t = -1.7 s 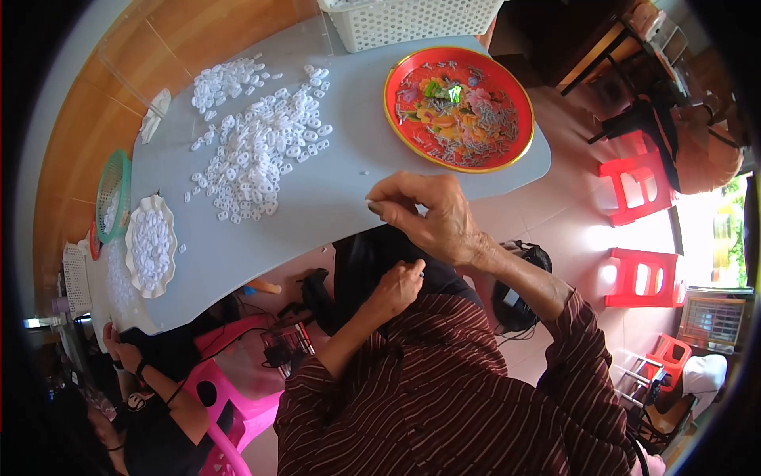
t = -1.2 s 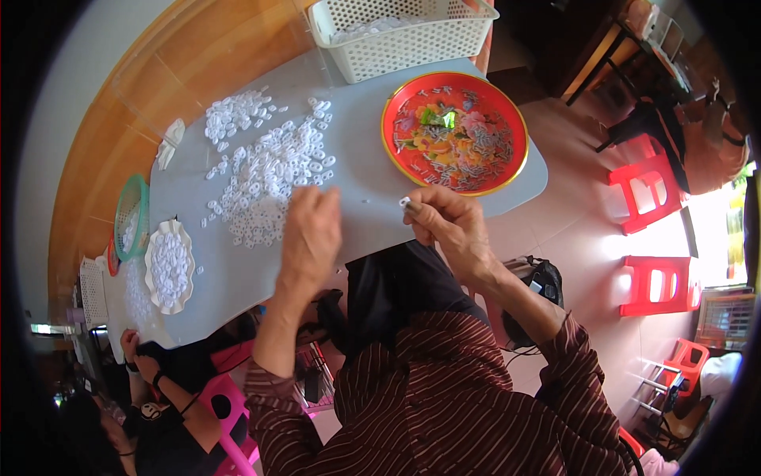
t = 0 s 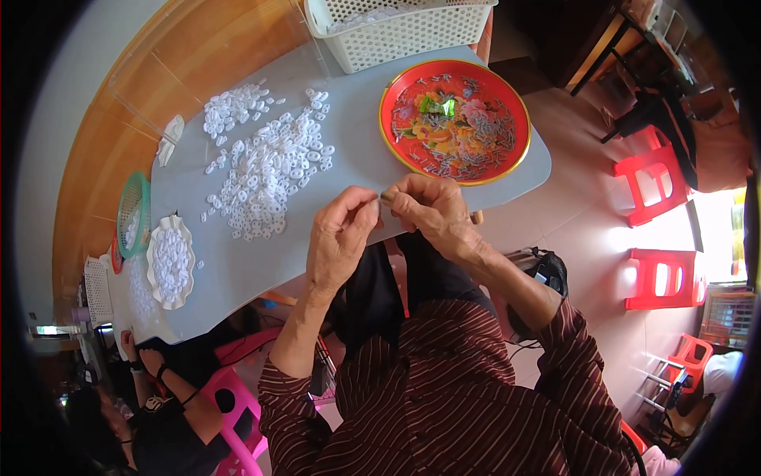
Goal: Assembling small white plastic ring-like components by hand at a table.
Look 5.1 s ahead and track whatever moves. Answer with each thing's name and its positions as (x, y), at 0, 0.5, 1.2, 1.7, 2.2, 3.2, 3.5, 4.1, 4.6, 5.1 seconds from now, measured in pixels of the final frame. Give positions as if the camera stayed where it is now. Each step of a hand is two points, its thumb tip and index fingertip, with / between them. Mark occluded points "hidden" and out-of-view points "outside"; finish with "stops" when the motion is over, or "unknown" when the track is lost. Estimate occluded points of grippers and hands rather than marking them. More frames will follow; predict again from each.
small white plastic ring piece: (380, 198) (374, 203) (369, 205) (369, 206) (372, 209) (345, 209) (346, 209) stops
left hand: (373, 199)/(375, 202) (376, 211)/(383, 223) (368, 207)/(368, 218) (368, 209)/(369, 216) (371, 213)/(370, 218) (343, 212)/(351, 225) stops
right hand: (391, 191)/(390, 202) (388, 197)/(388, 197) (463, 110)/(457, 106) (468, 97)/(461, 92) (438, 99)/(442, 90) (352, 193)/(351, 183) (354, 196)/(357, 181) stops

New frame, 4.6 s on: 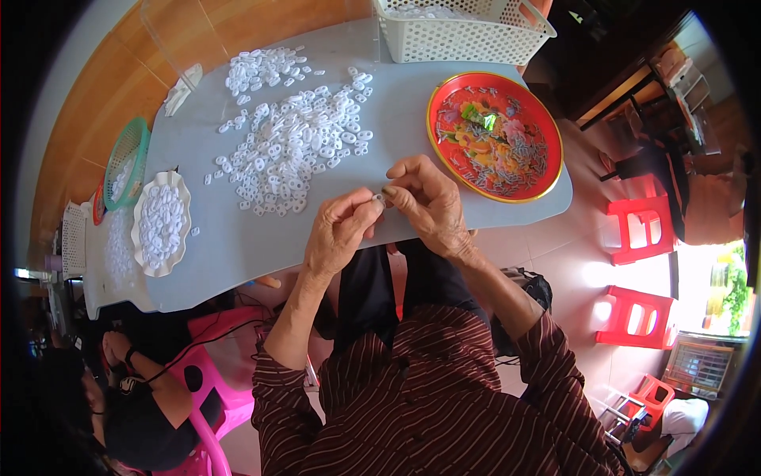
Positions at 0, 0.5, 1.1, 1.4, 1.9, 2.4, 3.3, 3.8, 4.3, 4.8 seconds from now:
small white plastic ring piece: (378, 198) (380, 197) (380, 197) (379, 196) (379, 196) (375, 195) (370, 205) (367, 210) (372, 202) (391, 176)
left hand: (378, 202)/(374, 217) (377, 199)/(375, 216) (376, 202)/(371, 219) (374, 198)/(372, 216) (379, 203)/(373, 213) (373, 202)/(369, 212) (346, 141)/(349, 133) (359, 148)/(359, 128) (365, 136)/(365, 128) (362, 172)/(369, 165)
right hand: (388, 192)/(394, 177) (389, 190)/(395, 175) (388, 193)/(392, 179) (386, 191)/(388, 186) (386, 189)/(389, 196) (384, 192)/(386, 195) (374, 205)/(381, 204) (370, 211)/(379, 207) (378, 204)/(381, 202) (397, 175)/(390, 174)

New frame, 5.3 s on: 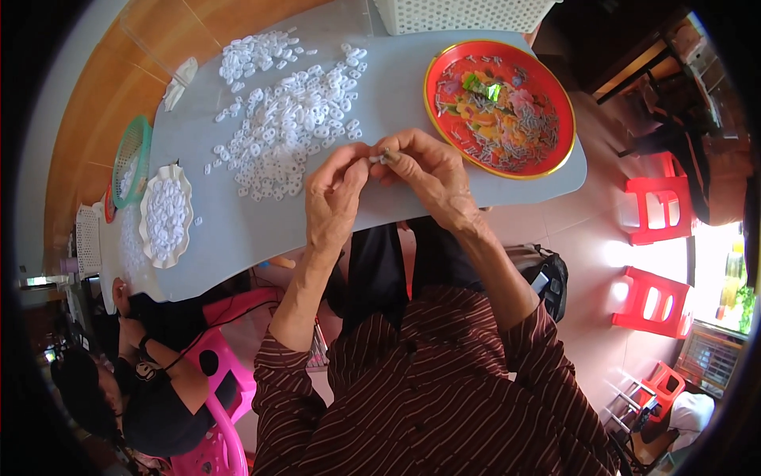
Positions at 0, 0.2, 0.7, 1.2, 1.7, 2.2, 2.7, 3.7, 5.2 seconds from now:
small white plastic ring piece: (384, 158) (382, 158) (398, 149) (394, 149) (393, 153) (383, 157) (379, 162) (377, 169) (374, 174)
left hand: (366, 159)/(369, 151) (367, 154)/(373, 147) (373, 157)/(370, 145) (372, 162)/(377, 161) (380, 156)/(388, 155) (366, 151)/(375, 149) (359, 151)/(366, 167) (366, 156)/(367, 164) (360, 164)/(356, 172)
right hand: (388, 152)/(379, 155) (387, 150)/(379, 152) (402, 142)/(391, 141) (404, 139)/(394, 146) (397, 146)/(389, 148) (393, 154)/(386, 154) (388, 163)/(387, 146) (385, 169)/(387, 152) (372, 184)/(383, 166)

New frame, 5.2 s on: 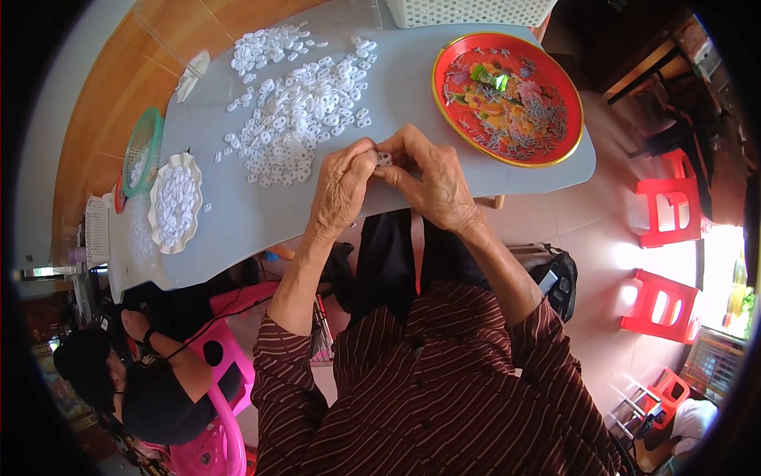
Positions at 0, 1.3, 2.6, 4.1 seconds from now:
small white plastic ring piece: (383, 161) outside hidden hidden
white oval two-hole plastic piece: (384, 158) outside hidden hidden
small white plastic ring piece: hidden hidden (369, 137) (380, 154)
left hand: (369, 151)/(365, 159) (358, 158)/(368, 172) (363, 136)/(368, 139) (377, 159)/(378, 150)
right hand: (380, 170)/(392, 153) outside (386, 134)/(379, 134) (520, 93)/(525, 92)

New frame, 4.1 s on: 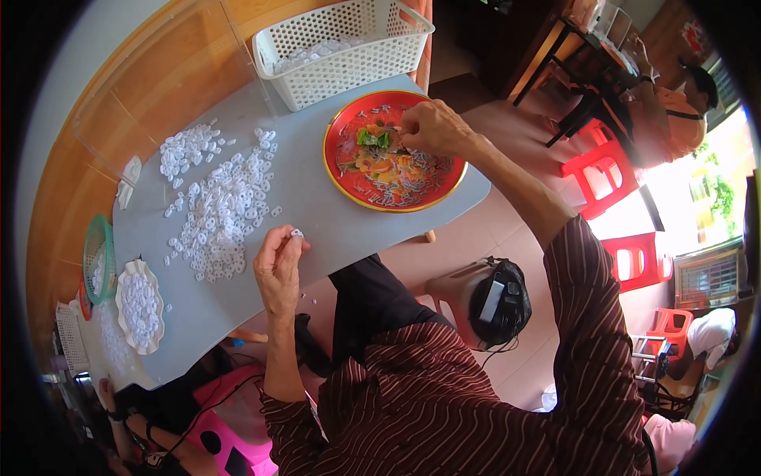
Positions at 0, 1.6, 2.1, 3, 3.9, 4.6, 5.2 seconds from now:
left hand: (295, 238)/(294, 230) (281, 232)/(284, 225) (284, 230)/(287, 224) (289, 238)/(294, 241) (288, 238)/(295, 236) (290, 240)/(296, 239) (281, 237)/(287, 231)
right hand: (407, 139)/(412, 135) (293, 217)/(287, 205) (295, 217)/(291, 206) (298, 228)/(294, 222) (293, 223)/(296, 227) (293, 227)/(295, 229) (290, 228)/(292, 231)

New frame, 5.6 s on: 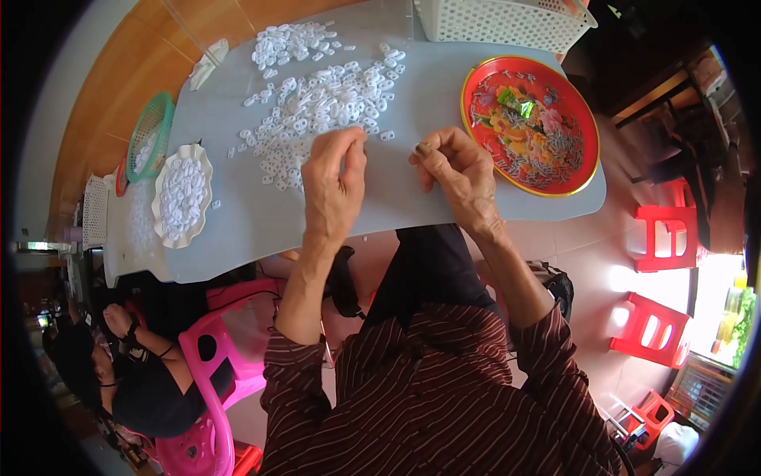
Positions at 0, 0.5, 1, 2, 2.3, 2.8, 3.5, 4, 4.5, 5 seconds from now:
small white plastic ring piece: (417, 151) (411, 158) (408, 163) (397, 188) (398, 188) (401, 182) (417, 175) (416, 169) (412, 180) (411, 191)
white oval two-hole plastic piece: hidden hidden hidden (388, 135) (388, 135) (389, 130) (405, 164) (417, 158) (412, 177) (412, 188)
left hand: (356, 142)/(360, 132) (344, 117)/(352, 105) (347, 134)/(356, 121) (380, 138)/(383, 127) (383, 142)/(382, 132) (387, 138)/(384, 131) (399, 160)/(400, 166) (408, 158)/(402, 167) (398, 168)/(392, 175) (399, 182)/(398, 184)
right hand: (421, 151)/(421, 154) (413, 158)/(413, 160) (411, 163)/(412, 162) (404, 196)/(407, 186) (403, 196)/(406, 187) (404, 187)/(410, 180) (419, 177)/(417, 158) (421, 174)/(421, 153) (407, 193)/(414, 165) (405, 204)/(417, 186)

